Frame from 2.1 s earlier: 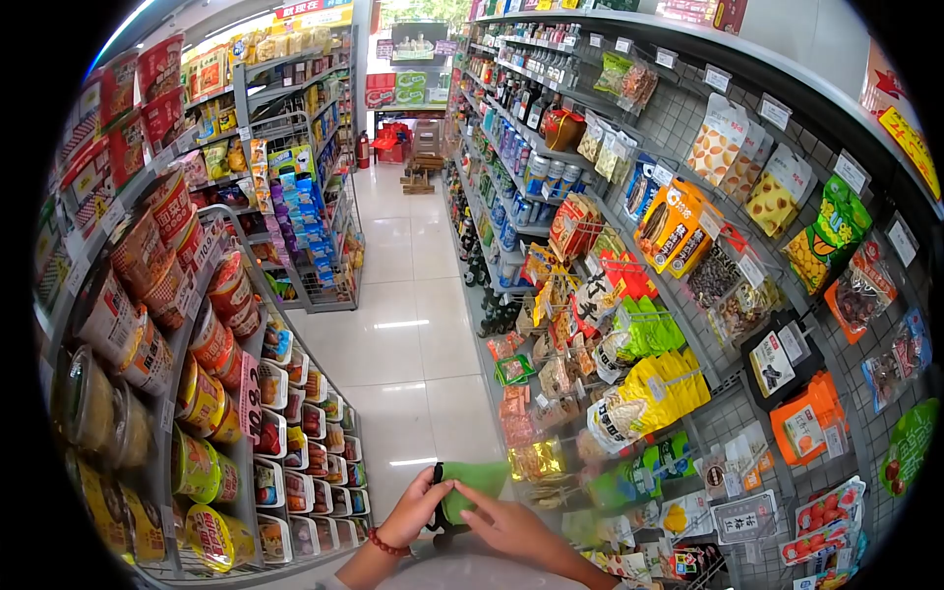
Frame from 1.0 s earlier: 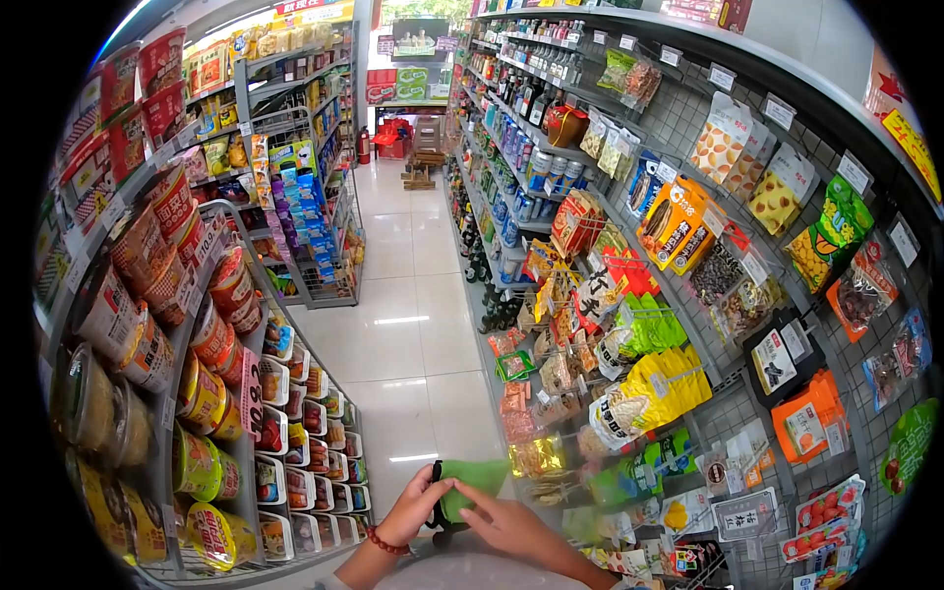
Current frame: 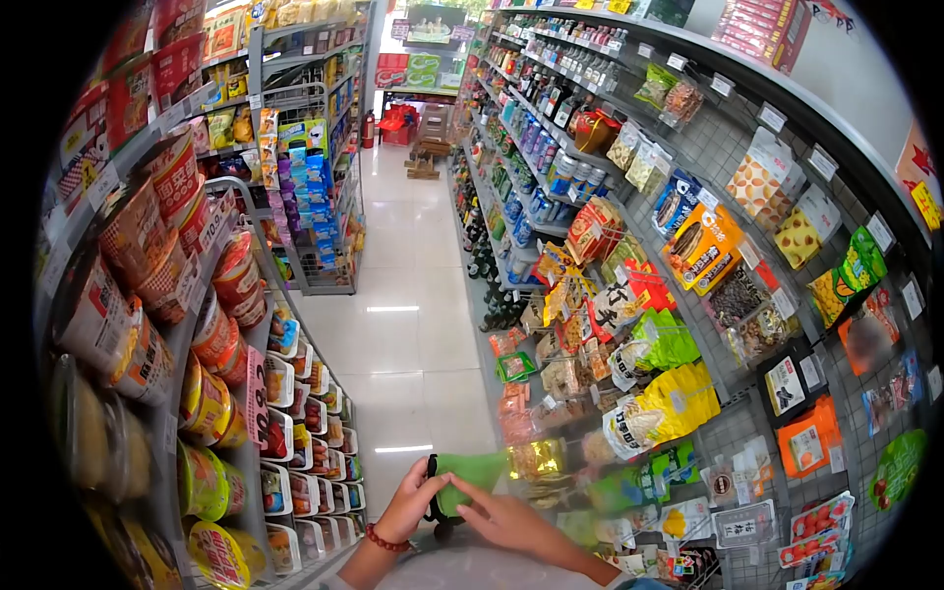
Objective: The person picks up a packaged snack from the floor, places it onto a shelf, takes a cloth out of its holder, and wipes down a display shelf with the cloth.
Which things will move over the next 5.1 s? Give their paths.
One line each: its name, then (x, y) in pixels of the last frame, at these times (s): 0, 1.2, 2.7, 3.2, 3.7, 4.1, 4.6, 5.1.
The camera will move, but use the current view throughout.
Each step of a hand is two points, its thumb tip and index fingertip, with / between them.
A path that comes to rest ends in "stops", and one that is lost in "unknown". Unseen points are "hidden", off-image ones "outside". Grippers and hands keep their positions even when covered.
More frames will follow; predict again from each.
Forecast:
green cloth with black edge: (463, 478) (468, 273) (425, 159) (433, 132) (441, 123) (442, 116) (439, 120) (434, 115)
left hand: (445, 476)/(449, 464) (447, 272)/(450, 275) (422, 161)/(419, 163) (437, 136)/(429, 133) (433, 122)/(432, 125) (435, 115)/(431, 115) stops
right hand: (464, 513)/(456, 474) (480, 278)/(465, 268) (424, 161)/(424, 167) (436, 136)/(435, 143) (452, 122)/(453, 125) (451, 118)/(451, 122) (441, 128)/(442, 132) (438, 121)/(438, 125)

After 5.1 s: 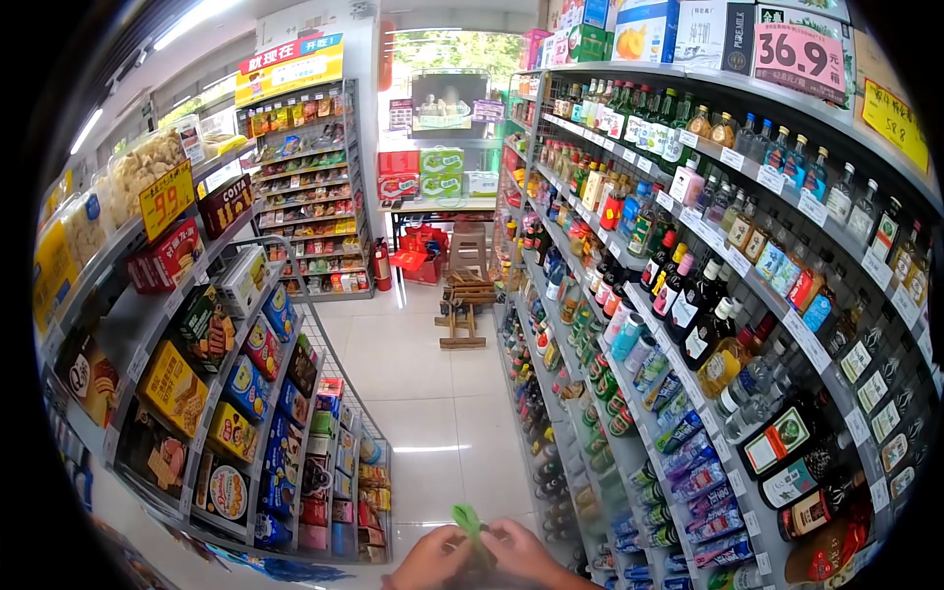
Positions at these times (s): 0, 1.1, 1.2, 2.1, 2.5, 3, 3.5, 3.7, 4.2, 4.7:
green cloth with black edge: (470, 528) (459, 520) (454, 519) (423, 514) (399, 474) (444, 373) (435, 328) (428, 313) (388, 249) (353, 246)
left hand: (472, 542)/(473, 544) (463, 543)/(463, 541) (462, 543)/(461, 540) (406, 515)/(411, 509) (403, 481)/(399, 484) (442, 378)/(439, 375) (427, 332)/(427, 328) (408, 307)/(410, 302) (372, 256)/(374, 253) (343, 247)/(343, 249)
right hand: (483, 536)/(484, 535) (469, 534)/(476, 536) (468, 533)/(474, 535) (437, 507)/(440, 511) (414, 484)/(419, 486) (444, 380)/(448, 388) (444, 327)/(450, 320) (433, 316)/(431, 316) (395, 240)/(395, 240) (361, 236)/(357, 241)

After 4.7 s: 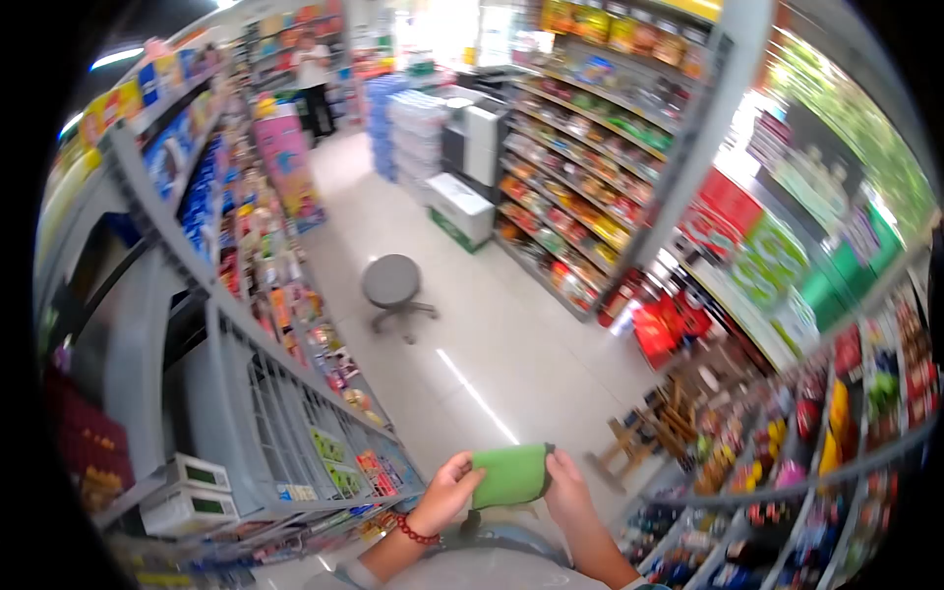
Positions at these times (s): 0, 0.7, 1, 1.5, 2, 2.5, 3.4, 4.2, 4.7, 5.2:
green cloth with black edge: (509, 475) (424, 532) (360, 504) (241, 484) (253, 492) (234, 461) (220, 409) stops
left hand: (483, 471)/(488, 461) (371, 519)/(395, 531) (291, 532)/(267, 540) (272, 487)/(239, 466) (279, 482)/(263, 475) (262, 474)/(262, 479) (271, 480)/(255, 476) (277, 485)/(260, 484) stops
right hand: (548, 457)/(537, 450) (394, 537)/(418, 541) (335, 461)/(338, 473) (245, 506)/(235, 485) (245, 508)/(223, 484) (222, 466)/(219, 456) (206, 415)/(209, 412) stops

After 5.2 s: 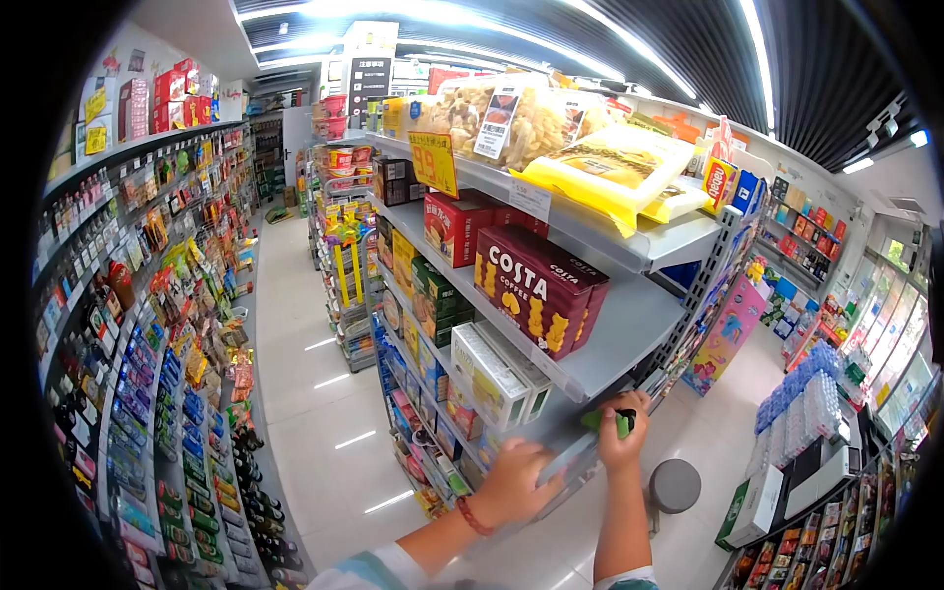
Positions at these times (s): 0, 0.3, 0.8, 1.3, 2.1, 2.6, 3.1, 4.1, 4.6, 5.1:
green cloth with black edge: (615, 422) (616, 423) (615, 423) (615, 424) (661, 383) (648, 397) (616, 426) stops
right hand: (605, 408)/(607, 414) (605, 409)/(607, 414) (606, 410)/(607, 415) (610, 415)/(613, 411) (658, 374)/(662, 373) (641, 387)/(644, 385) (607, 419)/(611, 418) stops

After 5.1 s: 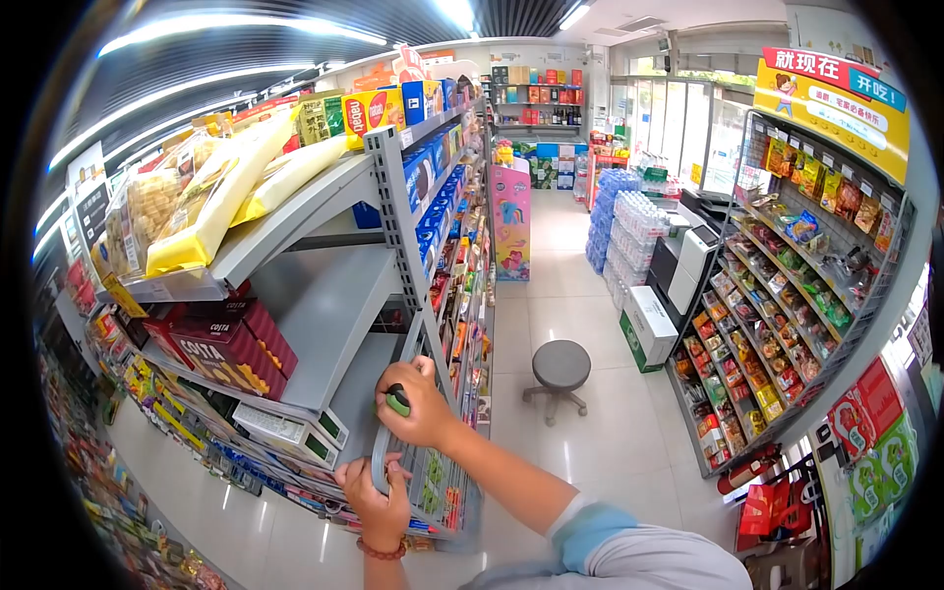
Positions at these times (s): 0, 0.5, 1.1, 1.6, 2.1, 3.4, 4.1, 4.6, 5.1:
left hand: (394, 467)/(398, 466) (393, 468)/(398, 466) (395, 465)/(399, 468) (393, 468)/(394, 460) (394, 467)/(395, 461) outside outside outside outside

